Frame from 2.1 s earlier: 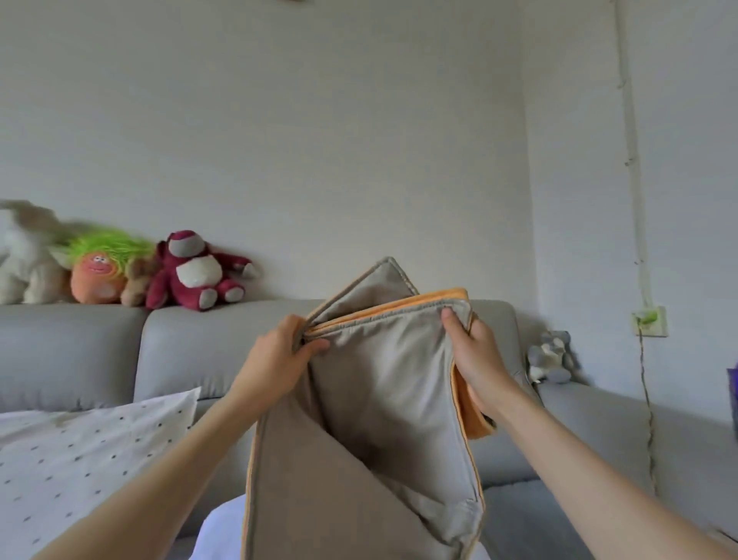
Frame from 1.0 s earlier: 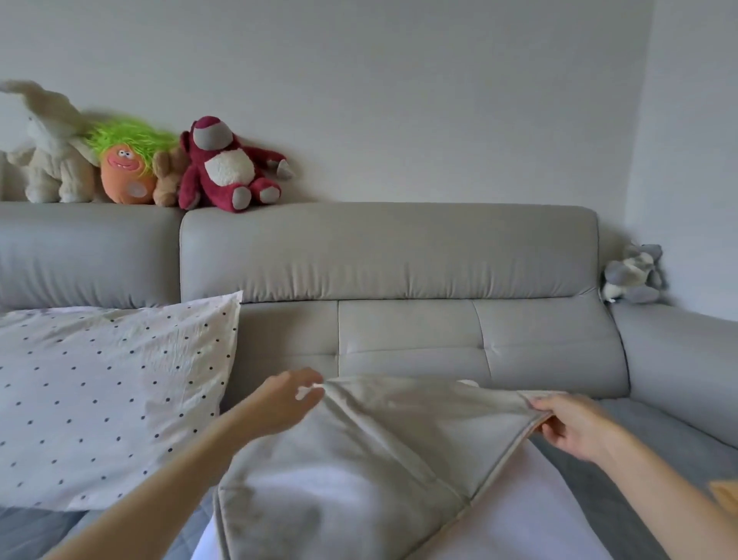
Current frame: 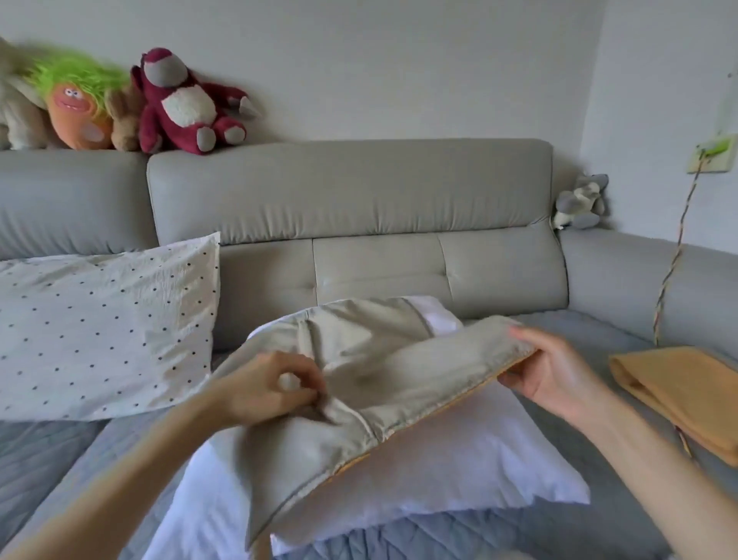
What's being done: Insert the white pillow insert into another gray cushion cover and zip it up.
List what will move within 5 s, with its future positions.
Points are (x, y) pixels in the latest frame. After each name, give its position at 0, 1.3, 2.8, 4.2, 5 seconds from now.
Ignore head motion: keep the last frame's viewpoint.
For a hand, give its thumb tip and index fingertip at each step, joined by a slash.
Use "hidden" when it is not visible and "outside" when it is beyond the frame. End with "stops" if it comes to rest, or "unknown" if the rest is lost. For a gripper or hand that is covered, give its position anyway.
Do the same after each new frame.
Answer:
gray cushion cover with orange lining: (352, 387) (355, 406) (352, 424) (356, 459) (330, 399)
left hand: (317, 396)/(325, 402) (320, 370)/(335, 348) (326, 373)/(312, 393) (253, 466)/(278, 404) (216, 341)/(219, 320)
right hand: (504, 330)/(494, 327) (331, 306)/(318, 310) (323, 344)/(317, 334) (365, 428)/(367, 422) (374, 320)/(381, 319)

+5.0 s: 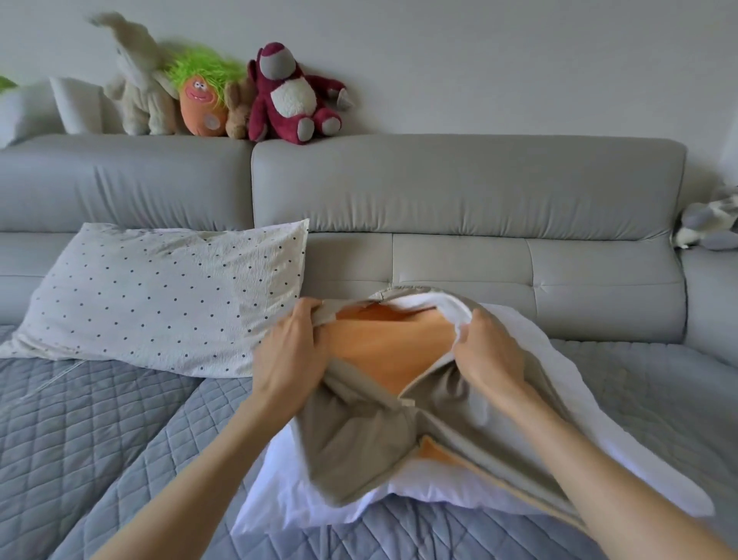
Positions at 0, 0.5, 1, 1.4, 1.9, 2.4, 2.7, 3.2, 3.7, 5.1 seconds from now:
gray cushion cover with orange lining: (404, 393) (264, 276) (253, 390) (253, 384) (213, 459) (208, 410) stops
white pillow insert: (461, 479) (461, 479) (461, 479) (461, 479) (461, 479) (461, 479) (457, 402) (537, 369) (601, 430) (460, 372)
left hand: (313, 319)/(315, 300) (219, 321)/(198, 312) (218, 454)/(226, 382) (197, 457)/(196, 437) (179, 468)/(179, 483) (362, 352)/(362, 340) (420, 387)/(398, 351) (482, 287)/(479, 280) (558, 386)/(545, 349) (528, 435)/(511, 395)
right hand: (465, 321)/(471, 321) (264, 229)/(274, 201) (246, 397)/(272, 383) (253, 449)/(257, 429) (231, 424)/(260, 438) (445, 346)/(455, 325) (502, 357)/(522, 336) (598, 291)/(603, 294) (604, 331)/(600, 309) (680, 472)/(684, 438)

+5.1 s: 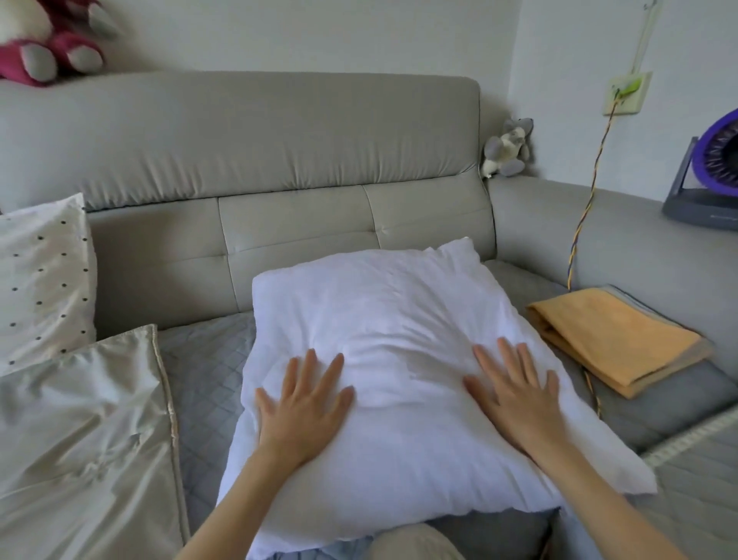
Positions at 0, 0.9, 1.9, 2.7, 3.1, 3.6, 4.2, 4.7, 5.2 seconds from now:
gray cushion cover with orange lining: (83, 450) (83, 450) (34, 492) (24, 478) (24, 468) (51, 465) (81, 447) (87, 432) (103, 422)
left hand: (353, 388)/(341, 350) (112, 442)/(139, 429) (18, 411)/(22, 425) outside outside outside/(23, 279) (114, 306)/(118, 300) (106, 267)/(125, 262) (112, 262)/(123, 262)
right hand: (472, 378)/(480, 344) (169, 412)/(175, 382) (110, 395)/(151, 350) (156, 359)/(166, 323) outside (107, 404)/(127, 375) (89, 389)/(121, 370) (140, 423)/(132, 406) (156, 371)/(162, 360)

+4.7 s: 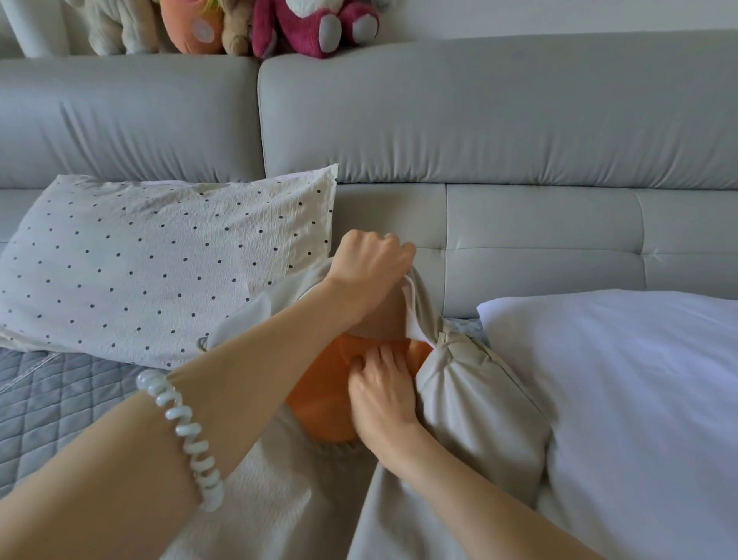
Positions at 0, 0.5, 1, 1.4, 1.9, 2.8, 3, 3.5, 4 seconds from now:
gray cushion cover with orange lining: (346, 439) (354, 428) (362, 427) (360, 429) (380, 419) (325, 444) (324, 432) (330, 444) (337, 434)
left hand: (384, 248)/(399, 245) (393, 243)/(401, 246) (386, 253)/(394, 257) (392, 265)/(401, 263) (380, 259)/(392, 259) (309, 326)/(306, 289) (280, 282)/(291, 267) (300, 296)/(303, 278) (318, 305)/(316, 300)
right hand: (366, 428)/(362, 406) (379, 368)/(384, 357) (360, 380)/(401, 347) (362, 370)/(388, 343) (314, 415)/(312, 377) (318, 447)/(325, 393) (323, 424)/(331, 397) (365, 420)/(366, 380) (423, 336)/(431, 332)

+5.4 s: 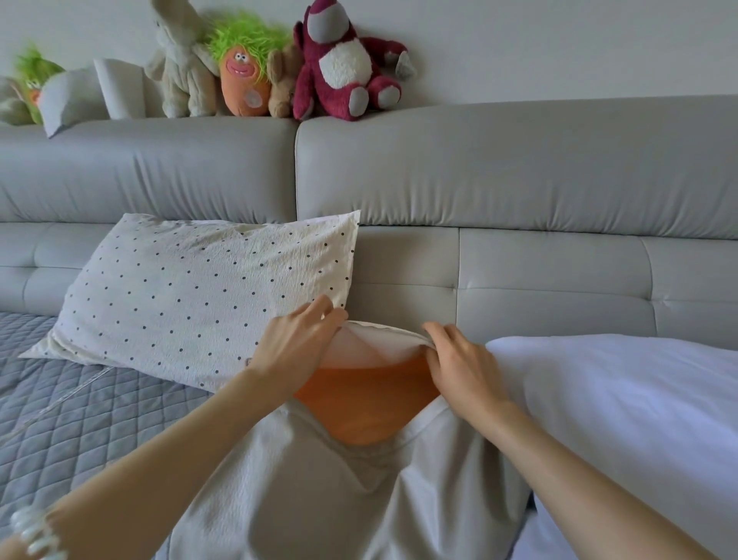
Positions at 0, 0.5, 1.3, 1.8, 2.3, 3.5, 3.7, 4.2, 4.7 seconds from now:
gray cushion cover with orange lining: (357, 456) (362, 484) (256, 483) stops
white pillow insert: (634, 439) (634, 439) (670, 514) outside outside outside outside outside (487, 539)
left hand: (320, 340)/(334, 325) (384, 369)/(397, 336) (613, 385)/(521, 359) outside/(643, 311) outside/(554, 349) outside outside/(395, 466) (377, 533)/(351, 471) (376, 499)/(367, 427)
right hand: (431, 353)/(429, 340) (496, 386)/(500, 340) outside outside unknown

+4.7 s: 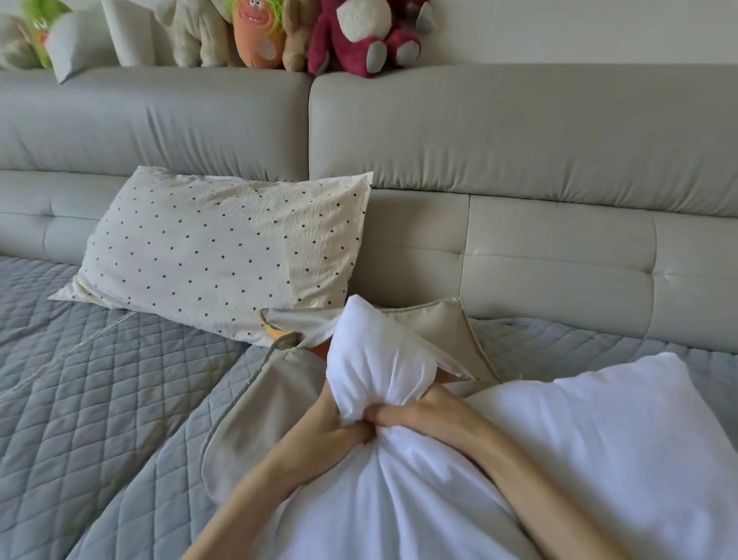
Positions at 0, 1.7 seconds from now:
gray cushion cover with orange lining: (288, 387) (317, 385)
white pillow insert: (473, 473) (471, 559)
left hand: (380, 426)/(374, 370) (262, 528)/(287, 537)
right hand: (361, 420)/(369, 391) (378, 493)/(377, 440)

